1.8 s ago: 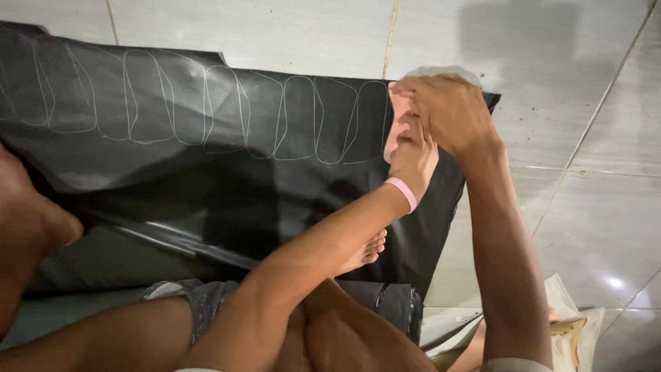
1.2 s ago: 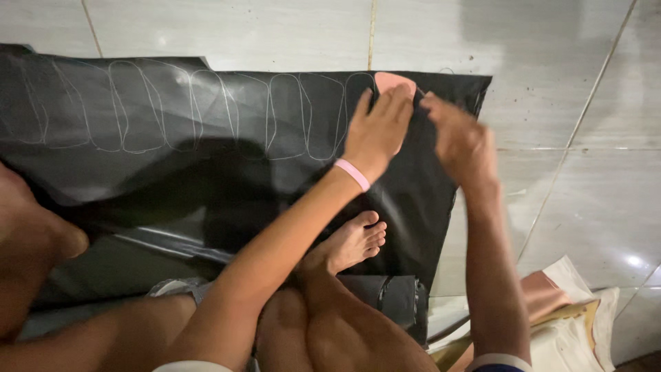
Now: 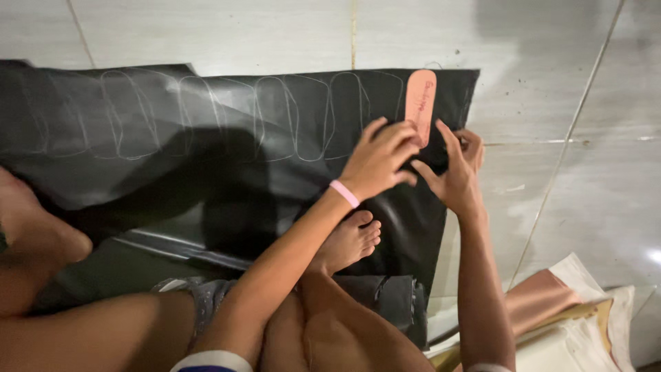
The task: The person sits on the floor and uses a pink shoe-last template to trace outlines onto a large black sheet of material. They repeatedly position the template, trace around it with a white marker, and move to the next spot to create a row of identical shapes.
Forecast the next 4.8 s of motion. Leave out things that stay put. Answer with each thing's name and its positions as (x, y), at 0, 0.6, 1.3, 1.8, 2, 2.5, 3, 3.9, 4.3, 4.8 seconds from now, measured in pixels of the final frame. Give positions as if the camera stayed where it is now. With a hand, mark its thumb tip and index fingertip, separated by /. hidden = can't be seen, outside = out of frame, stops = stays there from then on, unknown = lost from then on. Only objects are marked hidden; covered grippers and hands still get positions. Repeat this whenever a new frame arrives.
pink shoe template: (419, 106) (413, 110) (412, 107) (412, 106) (410, 105) (410, 107) (410, 108) (417, 108) (411, 111) (253, 101)
thin marking pen: hidden hidden hidden hidden (453, 119) (391, 148) (394, 151) (401, 157) (442, 132) hidden
left hand: (412, 179)/(417, 148) (385, 125)/(400, 106) (383, 122)/(400, 103) (386, 123)/(400, 101) (396, 135)/(397, 105) (396, 144)/(411, 124) (395, 144)/(411, 130) (401, 132)/(420, 113) (401, 133)/(431, 108) (274, 97)/(261, 66)
right hand: (418, 163)/(441, 127) (410, 150)/(427, 110) (410, 149)/(428, 110) (409, 148)/(427, 109) (410, 147)/(427, 109) (412, 158)/(397, 151) (425, 108)/(417, 107) (420, 176)/(410, 164) (465, 158)/(456, 145) (360, 234)/(357, 231)

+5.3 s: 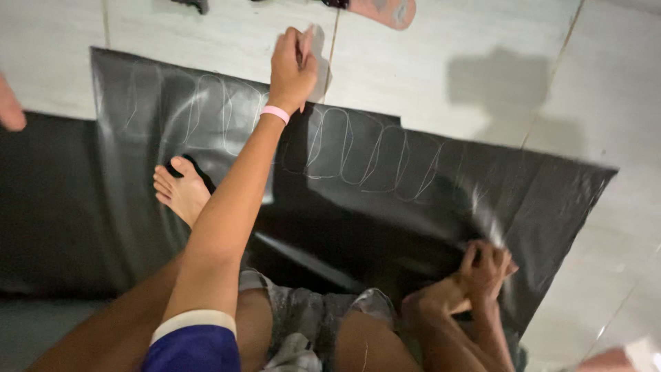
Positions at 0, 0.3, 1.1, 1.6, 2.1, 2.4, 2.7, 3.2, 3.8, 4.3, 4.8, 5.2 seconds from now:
pink shoe template: (308, 50) (290, 33) (105, 109) (64, 174) (64, 174) (64, 174) (64, 174) (64, 174) (23, 168) outside outside outside
pink shoe template: (8, 105) (8, 105) (8, 105) (8, 105) (8, 105) (8, 105) (8, 105) (8, 105) (97, 52) outside stops
left hand: (309, 52)/(303, 42) (317, 56)/(300, 39) (259, 103)/(209, 37) (44, 258)/outside (88, 276)/(57, 264) (88, 262)/(52, 252) (100, 253)/(66, 243) (36, 245)/(3, 232) (143, 130)/(143, 101) outside (14, 161)/(0, 130) (18, 173)/(2, 133)
right hand: (472, 248)/(475, 244) (493, 232)/(501, 231) (499, 154)/(508, 136) (317, 141)/(311, 107) (231, 146)/(228, 116) (229, 107)/(234, 78) (230, 109)/(229, 88) (232, 142)/(240, 115) (183, 167)/(197, 134) (83, 176)/(86, 134) (63, 174)/(63, 132) (56, 175)/(61, 133)

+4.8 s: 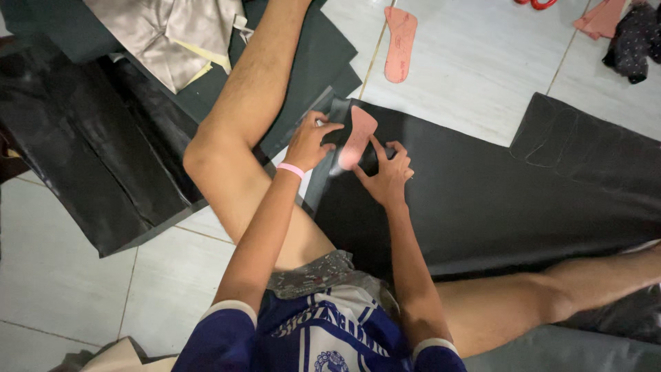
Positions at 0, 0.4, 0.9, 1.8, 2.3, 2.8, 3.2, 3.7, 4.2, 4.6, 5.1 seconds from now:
pink shoe template: (357, 137) (353, 135) (350, 131) (361, 148) (356, 141) (355, 135) (351, 147) (374, 130) (385, 131) (391, 136) (399, 140)
thin marking pen: hidden hidden hidden hidden hidden hidden hidden hidden (395, 132) (392, 129) (364, 172)
left hand: (333, 150)/(341, 127) (332, 159)/(342, 130) (329, 157)/(343, 130) (328, 154)/(339, 128) (356, 161)/(362, 144) (361, 164)/(369, 147) (353, 165)/(363, 145) (377, 145)/(377, 128) (370, 143)/(372, 142) (369, 140)/(375, 134) (372, 138)/(379, 131)
right hand: (353, 168)/(372, 139) (349, 168)/(370, 139) (347, 165)/(367, 137) (345, 172)/(365, 142) (373, 159)/(386, 136) (345, 170)/(339, 165) (360, 149)/(359, 145) (377, 122)/(371, 108) (407, 139)/(400, 131) (404, 147)/(397, 130) (374, 185)/(367, 177)

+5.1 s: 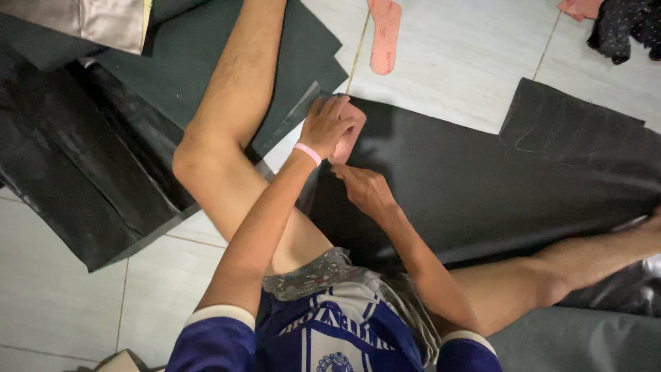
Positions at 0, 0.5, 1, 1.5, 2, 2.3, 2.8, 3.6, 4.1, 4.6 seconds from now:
pink shoe template: (349, 131) (361, 132) (367, 144) (364, 140) stops
thin marking pen: (334, 165) (386, 155) hidden hidden hidden hidden hidden (370, 114) (369, 174) (349, 171)
left hand: (342, 131)/(349, 124) (355, 116)/(352, 112) (343, 145)/(344, 133) (338, 145)/(354, 139) (339, 163)/(352, 142) (338, 165)/(351, 143) (374, 159)/(367, 140) (376, 160)/(372, 145) (354, 152)/(362, 147) (350, 156)/(355, 152)
right hand: (345, 177)/(337, 169) (401, 172)/(393, 165) (362, 176)/(383, 146) (357, 172)/(378, 142) (354, 174)/(374, 144) (353, 177)/(372, 145) (379, 142)/(380, 135) (380, 123)/(370, 116) (378, 185)/(371, 178) (363, 184)/(355, 174)

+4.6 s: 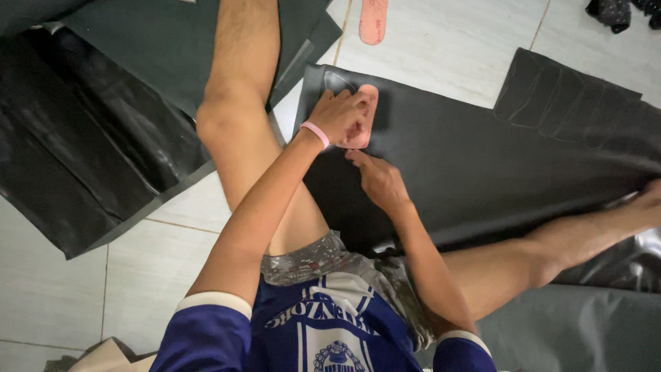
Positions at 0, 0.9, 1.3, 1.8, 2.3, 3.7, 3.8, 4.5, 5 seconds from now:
pink shoe template: (362, 118) (386, 139) (378, 140) (376, 138) (375, 136) (374, 141) (376, 138) (385, 134) (383, 138)
thin marking pen: (348, 151) hidden hidden hidden hidden (375, 111) (385, 109) (372, 170) (393, 158)
left hand: (349, 135)/(354, 131) (382, 196)/(382, 173) (348, 147)/(364, 133) (345, 144)/(366, 132) (352, 150)/(369, 132) (377, 159)/(382, 131) (375, 159)/(386, 134) (370, 151)/(389, 120) (376, 144)/(389, 113)
right hand: (362, 164)/(354, 154) (388, 173)/(408, 148) (369, 173)/(397, 137) (366, 172)/(393, 136) (365, 171)/(392, 136) (382, 126)/(379, 108) (401, 122)/(392, 110) (383, 185)/(377, 175) (410, 173)/(405, 168)

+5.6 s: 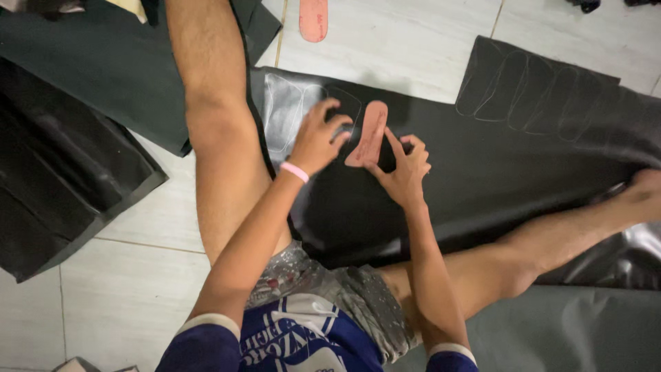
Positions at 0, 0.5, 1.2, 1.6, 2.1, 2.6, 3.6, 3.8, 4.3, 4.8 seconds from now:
pink shoe template: (369, 134) (365, 131) (365, 119) (376, 128) (376, 133) (377, 120) (375, 135) (374, 134) (372, 135) (410, 128)
thin marking pen: hidden hidden hidden (348, 168) (382, 107) (390, 102) (366, 172) (361, 170) (373, 170) hidden
left hand: (348, 137)/(350, 126) (339, 135)/(357, 127) (367, 146)/(367, 121) (398, 175)/(395, 155) (374, 158)/(386, 137) (384, 142)/(382, 136) (364, 151)/(382, 125) (364, 148)/(378, 128) (364, 146)/(378, 127) (399, 152)/(402, 147)
right hand: (366, 166)/(386, 133) (361, 165)/(382, 131) (401, 130)/(412, 114) (367, 173)/(350, 166) (395, 120)/(383, 113) (406, 111)/(397, 102) (381, 183)/(373, 174) (369, 180)/(363, 170) (384, 177)/(376, 170) (448, 175)/(443, 175)

